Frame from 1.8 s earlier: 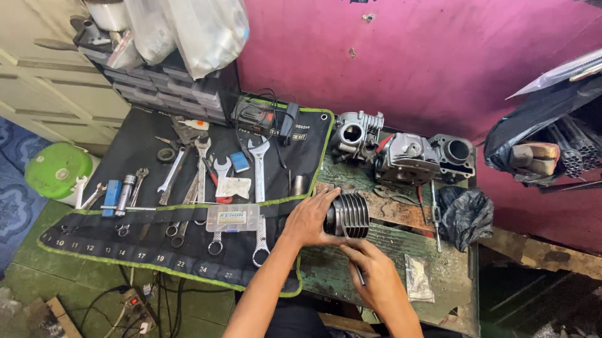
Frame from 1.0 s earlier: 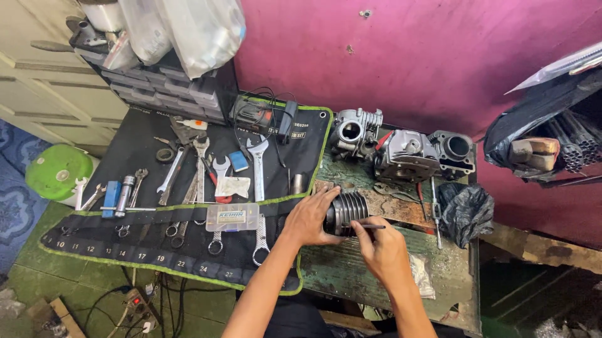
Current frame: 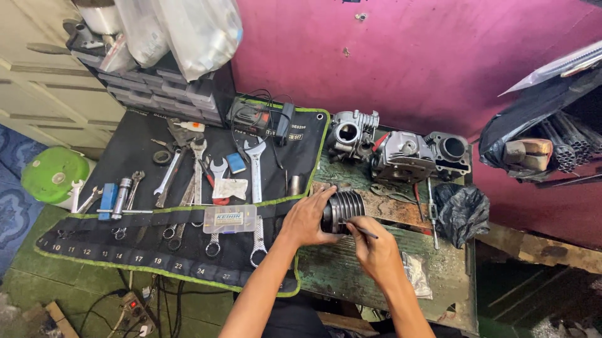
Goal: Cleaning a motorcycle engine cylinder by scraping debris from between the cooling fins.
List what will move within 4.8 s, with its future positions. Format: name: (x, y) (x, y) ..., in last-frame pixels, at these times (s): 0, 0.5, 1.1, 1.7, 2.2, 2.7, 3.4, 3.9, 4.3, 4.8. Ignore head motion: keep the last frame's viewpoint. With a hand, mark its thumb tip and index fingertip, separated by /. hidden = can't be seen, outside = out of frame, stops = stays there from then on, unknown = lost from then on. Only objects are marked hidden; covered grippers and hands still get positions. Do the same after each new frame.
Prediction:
thin metal scraping tool: (363, 231) (363, 226) (352, 220) (362, 222) (353, 213) (365, 220) (359, 219) (364, 230) (356, 245) (350, 252)
right hand: (350, 228)/(348, 223) (350, 221)/(347, 217) (344, 221)/(339, 220) (351, 222)/(347, 224) (349, 213)/(344, 208) (350, 215)/(344, 212) (349, 220)/(345, 215) (351, 231)/(346, 220) (347, 243)/(347, 234) (343, 256)/(343, 236)

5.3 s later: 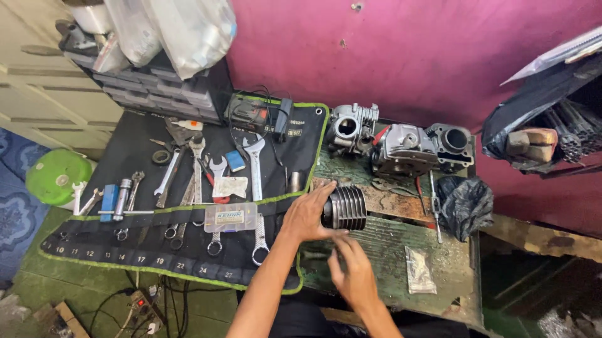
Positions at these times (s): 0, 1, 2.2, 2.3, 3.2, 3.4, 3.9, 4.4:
thin metal scraping tool: (339, 255) (375, 227) (378, 229) (377, 228) (365, 245) (370, 235) (368, 199) (368, 229)
left hand: (346, 233)/(334, 183) (346, 235)/(335, 184) (345, 234)/(334, 183) (345, 234)/(334, 183) (345, 234)/(336, 183) (344, 236)/(336, 185) (340, 244)/(337, 191) (345, 241)/(339, 189)
right hand: (333, 253)/(332, 237) (378, 244)/(373, 232) (370, 223)/(367, 217) (368, 221)/(366, 216) (360, 243)/(356, 237) (359, 231)/(357, 229) (358, 197)/(365, 211) (362, 228)/(354, 225)

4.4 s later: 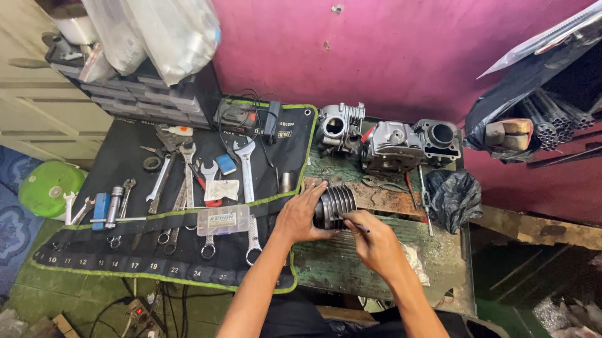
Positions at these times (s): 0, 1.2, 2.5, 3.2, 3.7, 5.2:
thin metal scraping tool: (355, 224) (354, 216) (352, 206) (364, 227) (361, 222) (359, 200)
right hand: (349, 223)/(341, 221) (345, 214)/(339, 213) (345, 206)/(340, 206) (357, 229)/(355, 227) (354, 221)/(350, 213) (347, 200)/(359, 214)

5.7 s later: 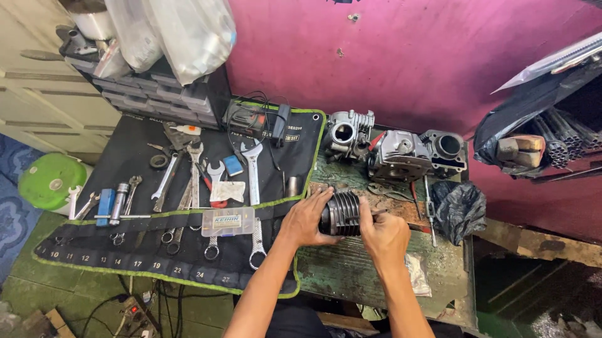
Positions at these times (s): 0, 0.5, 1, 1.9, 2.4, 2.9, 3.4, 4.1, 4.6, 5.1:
thin metal scraping tool: (373, 215) (373, 221) (374, 213) (369, 239) (368, 239) (371, 216) (372, 220) (369, 216) (371, 222) (367, 221)
right hand: (363, 205)/(371, 235) (361, 222)/(362, 229) (360, 211)/(366, 225) (357, 236)/(369, 245) (359, 237)/(364, 243) (361, 220)/(361, 223) (357, 208)/(369, 230) (361, 218)/(356, 216) (359, 218)/(365, 233) (359, 223)/(356, 223)

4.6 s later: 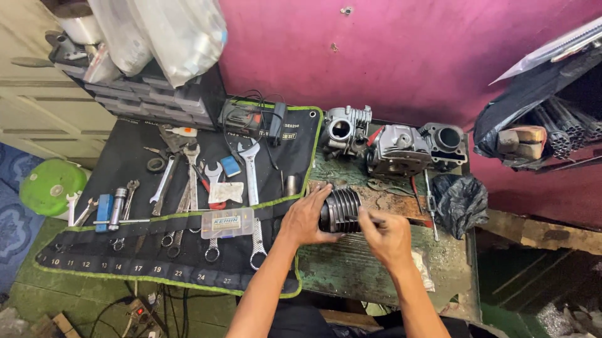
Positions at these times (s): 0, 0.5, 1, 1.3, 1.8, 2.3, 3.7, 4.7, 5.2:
thin metal scraping tool: (371, 220) (366, 219) (367, 224) (372, 212) (371, 219) (372, 233) (356, 246) (373, 227) (364, 223)
right hand: (359, 216)/(365, 231) (358, 222)/(355, 221) (357, 223)/(356, 224) (358, 210)/(366, 222) (358, 211)/(352, 207) (358, 226)/(356, 219) (360, 262)/(346, 240) (357, 220)/(374, 242) (353, 225)/(350, 218)

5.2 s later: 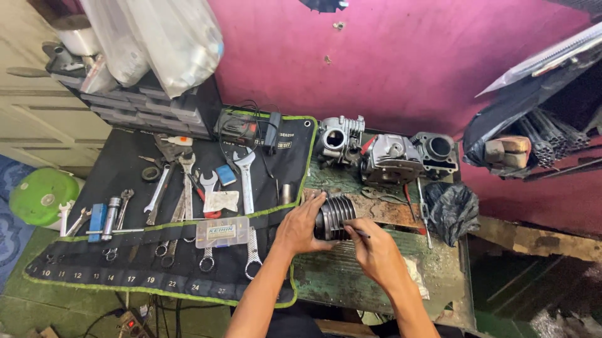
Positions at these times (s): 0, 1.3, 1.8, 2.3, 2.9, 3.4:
right hand: (348, 233)/(344, 226) (352, 229)/(349, 227) (350, 236)/(354, 241) (348, 221)/(362, 239) (353, 223)/(348, 222) (350, 219)/(356, 237)

